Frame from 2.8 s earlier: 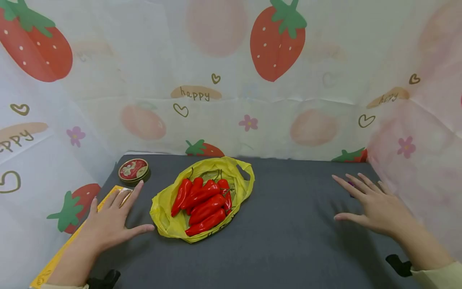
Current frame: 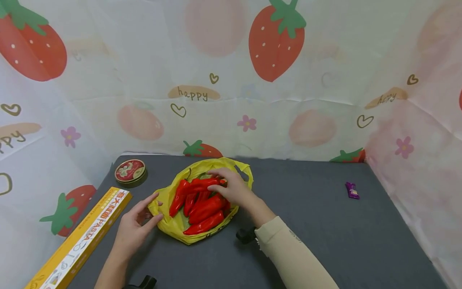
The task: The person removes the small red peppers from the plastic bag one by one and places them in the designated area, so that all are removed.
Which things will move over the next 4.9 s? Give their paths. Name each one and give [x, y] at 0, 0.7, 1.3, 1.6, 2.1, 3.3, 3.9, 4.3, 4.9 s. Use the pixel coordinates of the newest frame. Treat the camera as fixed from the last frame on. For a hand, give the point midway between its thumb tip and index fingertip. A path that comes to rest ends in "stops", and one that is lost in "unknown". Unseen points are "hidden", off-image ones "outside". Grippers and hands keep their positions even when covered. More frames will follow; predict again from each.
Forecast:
small red pepper: [203, 185] [205, 179] [221, 178] [235, 184] [277, 189] [346, 217] [346, 219] [344, 220] [352, 221]
right hand: [206, 179] [211, 174] [229, 169] [242, 171] [276, 169] [331, 195] [332, 196] [329, 200] [334, 200]

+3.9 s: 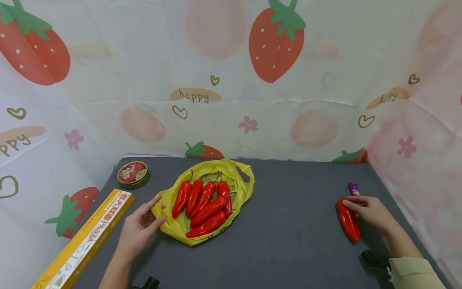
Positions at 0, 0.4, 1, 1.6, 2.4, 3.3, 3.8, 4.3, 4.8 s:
right hand: [334, 197] [331, 200] [336, 201] [333, 186] [288, 182] [241, 190] [224, 193] [217, 197] [216, 194]

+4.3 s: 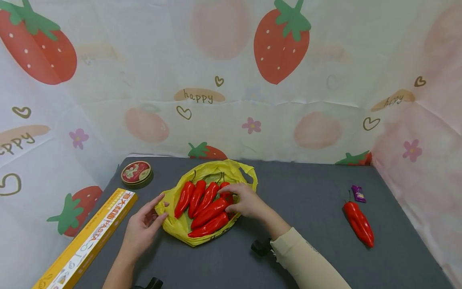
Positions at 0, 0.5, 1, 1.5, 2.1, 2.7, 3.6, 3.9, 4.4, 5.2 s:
small red pepper: [210, 212] [212, 203] [229, 191] [248, 200] [287, 206] [323, 216] [347, 224] stops
right hand: [220, 198] [219, 195] [233, 179] [249, 180] [281, 184] [312, 192] [330, 200] [329, 200] [339, 202] [335, 194]

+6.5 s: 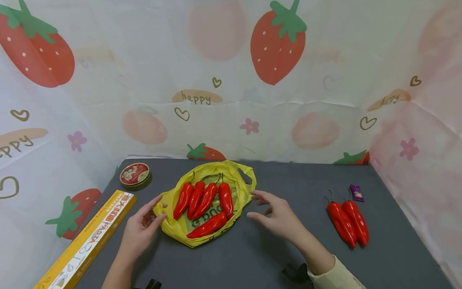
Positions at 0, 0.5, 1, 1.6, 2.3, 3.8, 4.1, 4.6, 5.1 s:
small red pepper: [208, 226] [208, 226] [208, 226] [211, 218] [254, 217] [328, 225] stops
right hand: [245, 199] [219, 208] [215, 214] [218, 211] [250, 191] [312, 202] stops

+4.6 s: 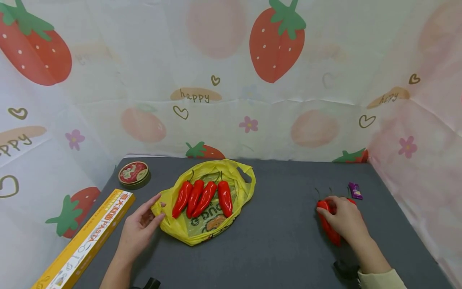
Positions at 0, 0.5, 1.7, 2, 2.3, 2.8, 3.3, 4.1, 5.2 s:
small red pepper: [224, 198] [224, 198] [224, 198] [224, 198] [224, 198] [225, 198] [225, 195] [236, 194] [283, 207]
right hand: [312, 201] [311, 200] [252, 191] [238, 186] [225, 182] [218, 181] [219, 182] [230, 179] [274, 191]

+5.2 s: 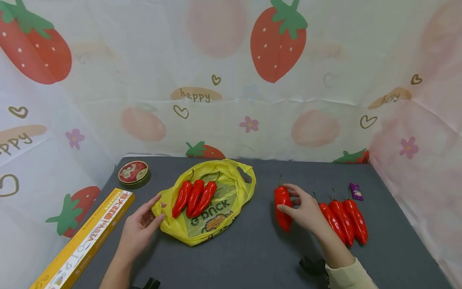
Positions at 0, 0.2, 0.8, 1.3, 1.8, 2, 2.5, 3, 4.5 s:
small red pepper: [283, 207] [291, 212] [312, 222] [315, 223] stops
right hand: [274, 192] [281, 195] [299, 205] [301, 210] [301, 208] [296, 203] [270, 190] [238, 178] [204, 184]

